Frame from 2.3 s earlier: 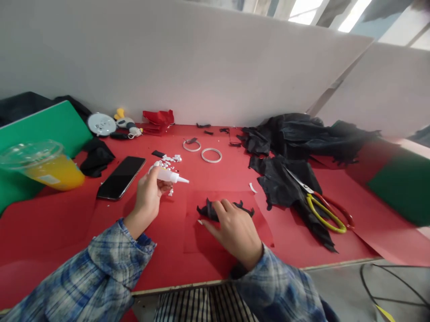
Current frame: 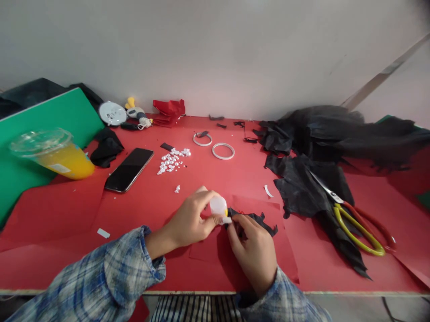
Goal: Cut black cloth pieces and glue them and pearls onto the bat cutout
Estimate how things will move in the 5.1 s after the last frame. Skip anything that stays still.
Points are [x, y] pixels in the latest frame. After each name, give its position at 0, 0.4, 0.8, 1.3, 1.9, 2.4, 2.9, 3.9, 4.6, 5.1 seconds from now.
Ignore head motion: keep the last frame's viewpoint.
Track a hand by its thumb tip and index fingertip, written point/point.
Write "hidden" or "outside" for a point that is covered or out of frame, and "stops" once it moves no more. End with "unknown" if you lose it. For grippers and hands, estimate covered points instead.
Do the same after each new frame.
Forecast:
small white glue bottle: [219, 208] [217, 205] [211, 200] [195, 184] [198, 190] [199, 185] [201, 187] [208, 194] [183, 172] [191, 174]
black bat cutout: [251, 224] [251, 224] [251, 224] [251, 224] [251, 224] [251, 224] [251, 224] [251, 224] [251, 224] [241, 221]
left hand: [223, 210]/[221, 209] [222, 208]/[218, 207] [216, 203]/[213, 203] [203, 185]/[198, 187] [206, 190]/[201, 191] [207, 187]/[202, 185] [209, 187]/[204, 187] [212, 195]/[208, 193] [189, 169]/[186, 174] [198, 176]/[194, 169]
right hand: [234, 220]/[229, 223] [233, 220]/[228, 224] [232, 220]/[228, 224] [224, 225]/[221, 217] [225, 225]/[219, 211] [224, 224]/[216, 215] [223, 225]/[216, 215] [223, 225]/[215, 216] [218, 223]/[212, 211] [210, 231]/[208, 209]

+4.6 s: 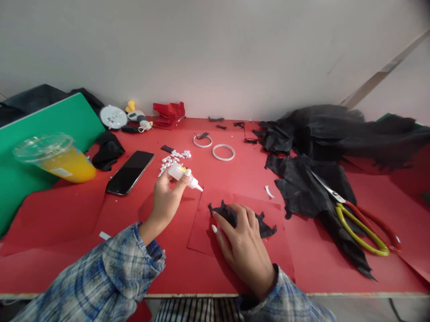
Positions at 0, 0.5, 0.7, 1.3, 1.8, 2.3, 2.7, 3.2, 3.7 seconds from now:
small white glue bottle: [183, 174] [191, 176] [146, 152] [194, 181] [202, 189] [210, 196] [213, 198] [215, 199] [211, 195]
black bat cutout: [242, 220] [242, 223] [247, 229] [239, 223] stops
small red backing sheet: [237, 233] [239, 233] [249, 238] [245, 232] stops
left hand: [189, 172]/[186, 176] [198, 178]/[194, 171] [160, 154]/[150, 145] [202, 183]/[197, 180] [209, 192]/[204, 187] [217, 198]/[212, 195] [221, 200]/[216, 198] [221, 201]/[218, 198] [218, 195]/[213, 193]
right hand: [219, 225]/[213, 213] [211, 234]/[209, 211] [228, 249]/[223, 219] [235, 202]/[224, 207] [236, 209]/[225, 215] [238, 211]/[227, 217] [235, 219]/[226, 215] [234, 219]/[225, 212] [238, 214]/[228, 212]

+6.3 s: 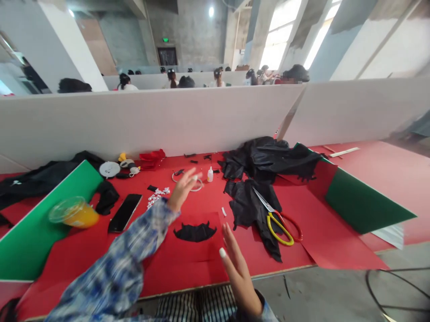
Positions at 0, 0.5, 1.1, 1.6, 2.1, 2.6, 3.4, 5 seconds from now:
ragged black cloth piece: [253, 207] [253, 207] [253, 207] [253, 207] [253, 207] [253, 207] [253, 207] [241, 212]
left hand: [198, 182]/[198, 173] [198, 272]/[197, 242] [204, 259]/[198, 237] [213, 252]/[210, 229] [214, 249]/[207, 227] [202, 251]/[197, 228] [194, 238]/[192, 245] [217, 221]/[219, 226]
right hand: [222, 248]/[222, 226] [227, 260]/[205, 251] [210, 265]/[209, 245] [215, 266]/[210, 246] [214, 266]/[210, 246] [212, 265]/[209, 244] [278, 225]/[278, 217] unknown

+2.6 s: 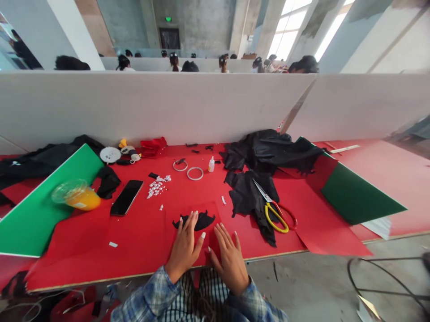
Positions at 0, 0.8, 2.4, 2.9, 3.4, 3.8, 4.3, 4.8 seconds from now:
scissors with red and yellow handles: [272, 207] [271, 204] hidden [250, 271] [305, 255] [327, 270] outside [237, 265]
ragged black cloth piece: [251, 197] [251, 197] [240, 201] [233, 201] [245, 201] [267, 206] [258, 204] [248, 202]
left hand: [202, 234]/[198, 214] [195, 222]/[193, 229] [217, 208]/[219, 213] [201, 207]/[203, 209] [214, 184]/[213, 179] [251, 208]/[239, 194] [241, 183]/[239, 181] [226, 173]/[225, 174]
right hand: [211, 247]/[209, 229] [275, 214]/[275, 206] unknown

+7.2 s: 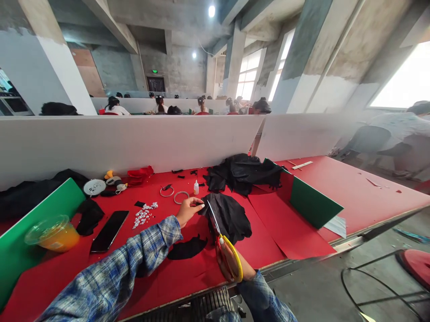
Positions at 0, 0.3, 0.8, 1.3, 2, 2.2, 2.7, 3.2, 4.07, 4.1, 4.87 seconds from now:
scissors with red and yellow handles: [221, 242] [221, 243] [222, 245] [225, 246] [228, 248] [227, 250] [229, 253] [222, 258] [223, 251] [223, 252] [226, 256]
left hand: [206, 205]/[203, 203] [206, 208]/[204, 203] [202, 210]/[202, 204] [200, 207]/[202, 196] [201, 210]/[199, 202] [201, 214]/[202, 213] [199, 212]/[201, 212] [206, 209]/[204, 203] [206, 214]/[208, 195] [207, 215]/[208, 195] [207, 220]/[212, 196]

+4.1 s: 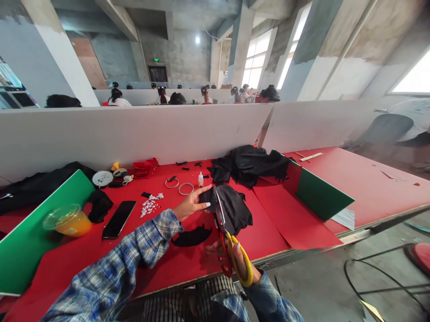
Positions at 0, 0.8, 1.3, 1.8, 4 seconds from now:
scissors with red and yellow handles: [228, 241] [231, 245] [232, 245] [233, 247] [226, 249]
right hand: [236, 241]/[215, 248] [230, 239]/[225, 259] [231, 239]/[227, 264] [231, 241]/[228, 264] [230, 249]/[214, 263]

